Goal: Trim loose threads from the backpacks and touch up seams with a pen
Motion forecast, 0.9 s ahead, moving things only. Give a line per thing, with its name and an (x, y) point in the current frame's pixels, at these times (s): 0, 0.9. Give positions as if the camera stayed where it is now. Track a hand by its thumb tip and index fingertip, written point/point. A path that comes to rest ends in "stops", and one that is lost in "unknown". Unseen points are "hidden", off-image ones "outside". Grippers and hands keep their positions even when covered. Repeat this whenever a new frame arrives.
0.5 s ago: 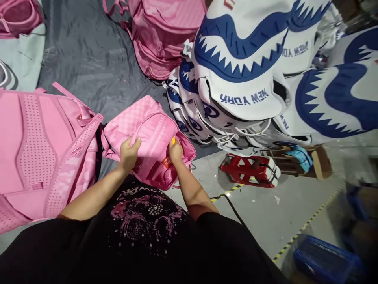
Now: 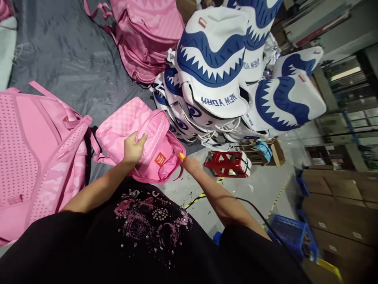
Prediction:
yellow air blow gun: (181, 157) (157, 154)
pink backpack: (141, 142) (148, 141)
left hand: (146, 134)/(142, 142) (163, 138)/(152, 144)
right hand: (181, 158)/(186, 162) (155, 157)/(156, 157)

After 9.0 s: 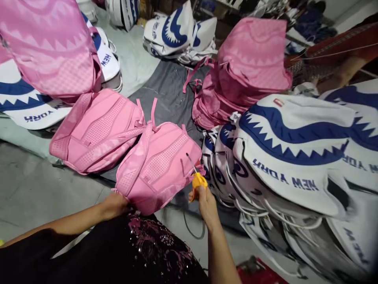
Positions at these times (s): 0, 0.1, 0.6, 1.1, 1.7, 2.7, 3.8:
yellow air blow gun: (198, 182) (198, 180) (189, 158) (176, 164) (222, 178) (197, 225) (176, 213)
pink backpack: (159, 166) (160, 165) (160, 168) (161, 166) (162, 163) (168, 163) (170, 158)
left hand: (132, 201)/(133, 203) (134, 192)/(132, 191) (132, 176)/(135, 172) (126, 170)/(134, 176) (168, 201)/(171, 188) (128, 173)/(132, 174) (143, 160)/(155, 166)
right hand: (200, 183)/(193, 183) (197, 181)/(191, 181) (186, 158)/(187, 163) (174, 168)/(173, 169) (220, 181)/(222, 186) (197, 230)/(197, 230) (173, 217)/(174, 219)

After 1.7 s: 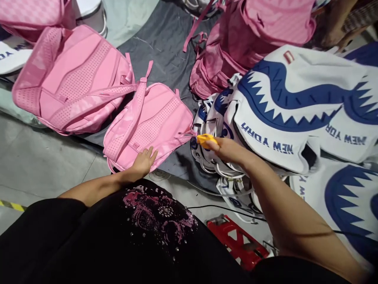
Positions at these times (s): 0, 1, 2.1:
yellow air blow gun: (206, 140) (176, 183) (159, 176)
pink backpack: (149, 128) (154, 127) (158, 122)
left hand: (153, 164)/(157, 153) (111, 133)/(116, 135) (129, 123)/(142, 131)
right hand: (203, 143)/(204, 149) (176, 186)/(176, 187) (156, 178)/(157, 180)

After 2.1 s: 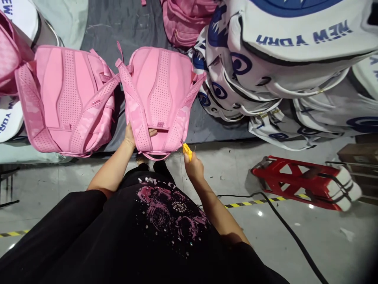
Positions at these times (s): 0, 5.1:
yellow air blow gun: (187, 151) (175, 124)
pink backpack: (158, 101) (174, 76)
left hand: (132, 117)/(148, 118) (181, 69)/(167, 80)
right hand: (185, 154)/(187, 156) (175, 120)/(173, 129)

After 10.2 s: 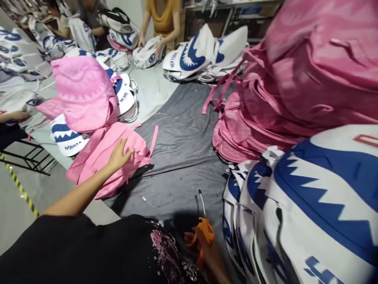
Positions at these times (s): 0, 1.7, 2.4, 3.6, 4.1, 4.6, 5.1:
yellow air blow gun: (204, 233) (177, 179) (166, 223) (214, 191) (227, 176) (241, 100) (213, 140)
pink backpack: (109, 158) hidden (144, 186) (146, 189) (149, 188) (175, 187) (182, 180)
right hand: (197, 221)/(190, 225) (175, 179)/(172, 187) (162, 219)/(165, 229) (215, 187)/(210, 188) (227, 173)/(225, 172) (235, 95)/(240, 103) (211, 141)/(215, 141)

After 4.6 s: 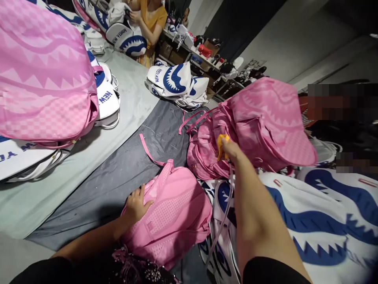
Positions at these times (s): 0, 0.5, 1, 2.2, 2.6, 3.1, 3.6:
yellow air blow gun: (222, 143) (189, 162) (208, 172) (220, 238) outside outside outside
pink backpack: (168, 215) (171, 204) (172, 200) (161, 212) (166, 209) (170, 215) (172, 213)
left hand: (151, 200)/(144, 186) (151, 195)/(144, 182) (148, 208)/(149, 193) (158, 269)/(168, 240) (150, 229)/(149, 231) (160, 258)/(160, 236) (143, 206)/(149, 216)
right hand: (221, 139)/(219, 143) (188, 163)/(190, 163) (204, 175)/(206, 175) (215, 244)/(217, 238) outside outside/(211, 282) outside

